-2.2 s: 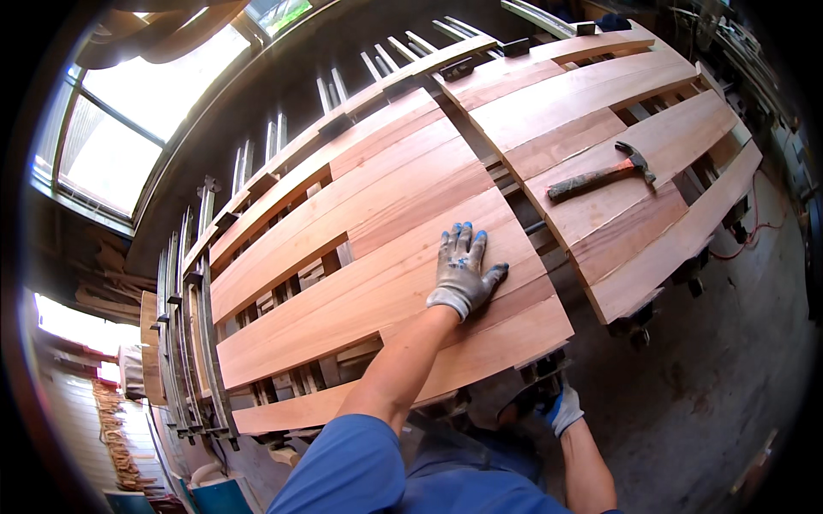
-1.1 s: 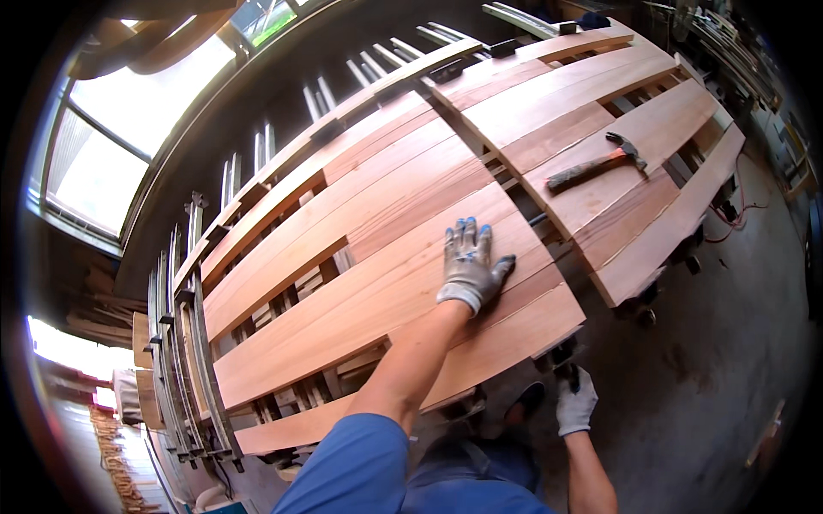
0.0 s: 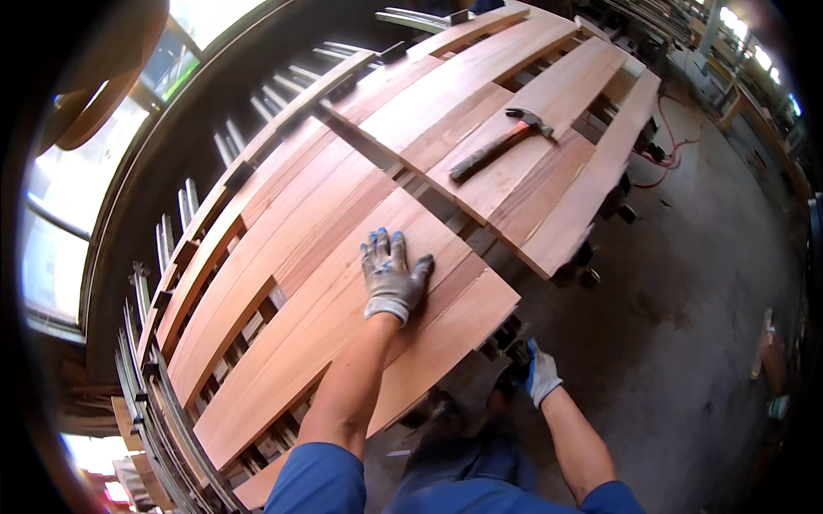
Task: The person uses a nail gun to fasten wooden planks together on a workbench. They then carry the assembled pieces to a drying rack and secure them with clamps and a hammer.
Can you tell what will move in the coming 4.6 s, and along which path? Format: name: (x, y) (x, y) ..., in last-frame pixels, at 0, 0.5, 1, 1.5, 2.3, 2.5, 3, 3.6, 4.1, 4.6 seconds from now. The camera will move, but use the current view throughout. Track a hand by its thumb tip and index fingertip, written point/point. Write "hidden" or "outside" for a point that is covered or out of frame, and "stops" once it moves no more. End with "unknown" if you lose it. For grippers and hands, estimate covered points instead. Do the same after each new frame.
black bar clamp screw head: (511, 344) (498, 342) stops
right hand: (532, 341)/(523, 344) (512, 347)/(515, 346) (506, 348)/(514, 338) (507, 353)/(520, 341) (508, 347)/(511, 344) (499, 364)/(515, 342) (503, 354)/(513, 344) (501, 361)/(517, 341) (510, 351)/(509, 347) (498, 364)/(501, 361)

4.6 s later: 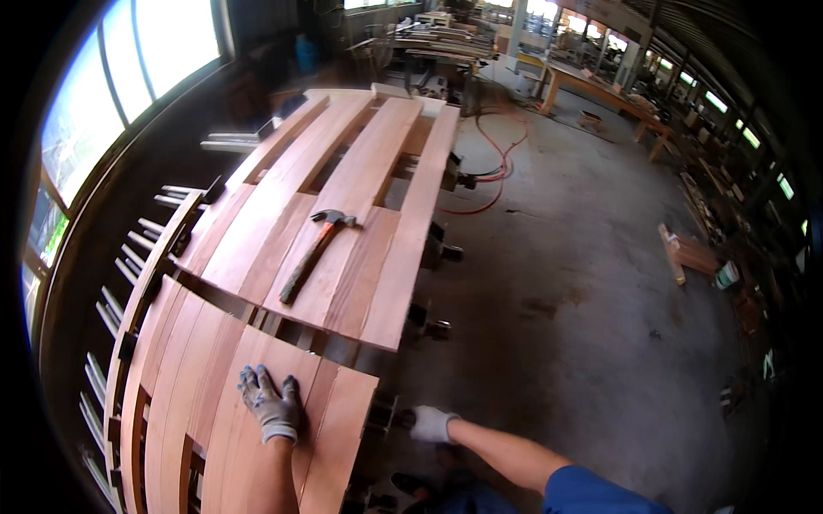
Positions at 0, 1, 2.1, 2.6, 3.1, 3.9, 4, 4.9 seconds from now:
right hand: (410, 433)/(412, 429) (410, 431)/(410, 412) (413, 420)/(412, 409) (410, 432)/(411, 418) (413, 430)/(414, 427) (414, 423)/(414, 421) (414, 425)/(412, 424) (420, 427)/(420, 425)

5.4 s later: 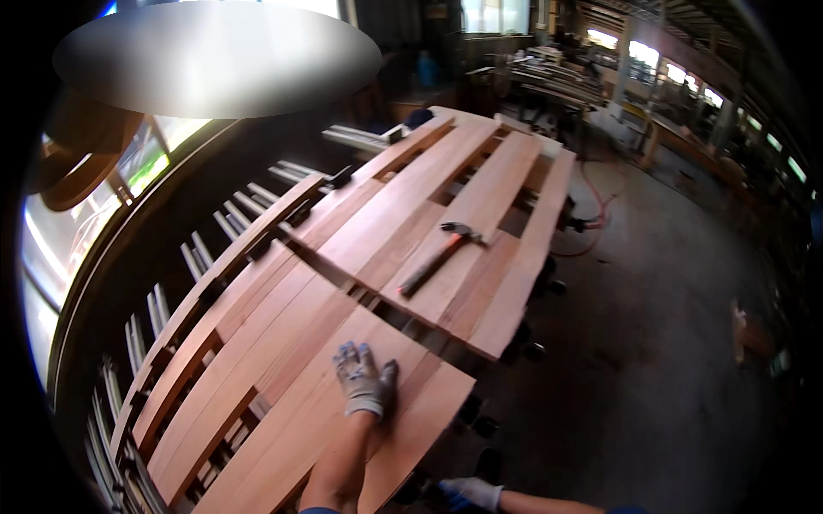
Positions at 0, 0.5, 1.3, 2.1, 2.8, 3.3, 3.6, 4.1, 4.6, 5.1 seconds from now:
left hand: (393, 364)/(362, 345) (364, 377)/(333, 357) (350, 408)/(320, 386) (344, 410)/(313, 388) unknown
right hand: (437, 492)/(436, 493) (427, 499)/(430, 494) (435, 488)/(424, 496) (421, 507)/(432, 490) (429, 487)/(425, 494) (429, 485)/(422, 497) (424, 497)/(432, 489) stops

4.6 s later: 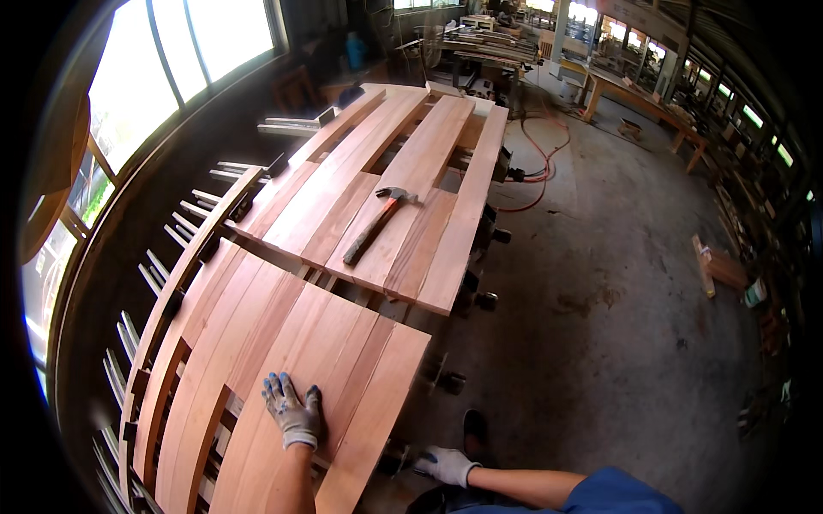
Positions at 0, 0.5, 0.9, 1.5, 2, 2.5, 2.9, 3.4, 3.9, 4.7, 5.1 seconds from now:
right hand: (413, 463)/(420, 458) (413, 468)/(419, 456) (417, 465)/(420, 462) (425, 461)/(429, 457) (424, 469)/(427, 454) (430, 473)/(432, 453) (436, 451)/(432, 457) (431, 461)/(427, 459) (426, 473)/(426, 456) (423, 476)/(420, 471) (423, 480)/(419, 459)

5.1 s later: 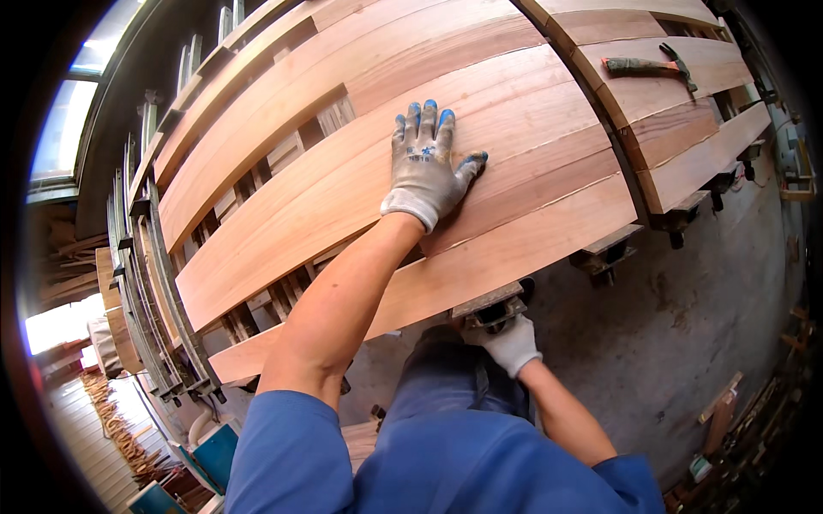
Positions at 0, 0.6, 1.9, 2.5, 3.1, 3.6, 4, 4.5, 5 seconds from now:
claw hammer with orange and black handle: (649, 67) (649, 67) (649, 67) (660, 84) (620, 23) outside outside outside outside
right hand: (476, 332)/(488, 306) (482, 319)/(482, 306) (646, 77)/(648, 93) (648, 60)/(649, 69) (626, 91)/(630, 102) (541, 0)/(552, 9) outside outside outside

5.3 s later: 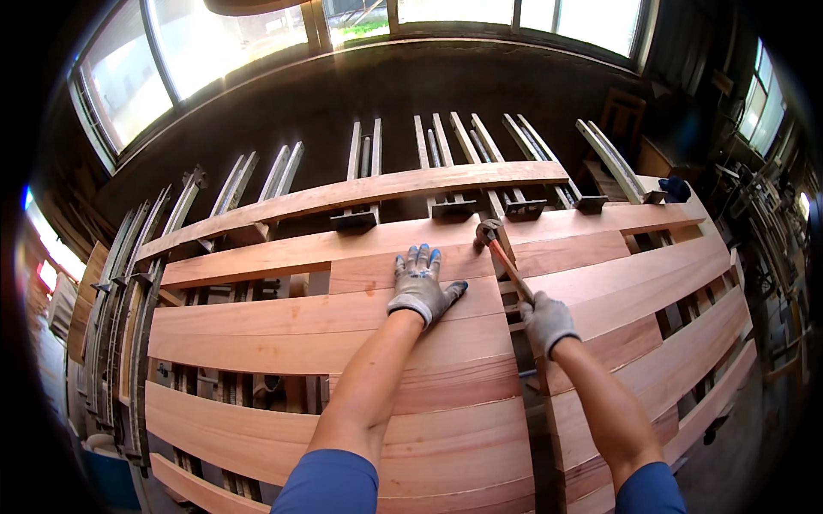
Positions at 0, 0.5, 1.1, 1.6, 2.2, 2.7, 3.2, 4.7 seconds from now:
claw hammer with orange and black handle: (509, 266) (553, 290) (606, 388) (611, 406) stops
right hand: (524, 295)/(536, 301) (567, 339)/(571, 347) (601, 421)/(613, 414) outside outside outside outside outside

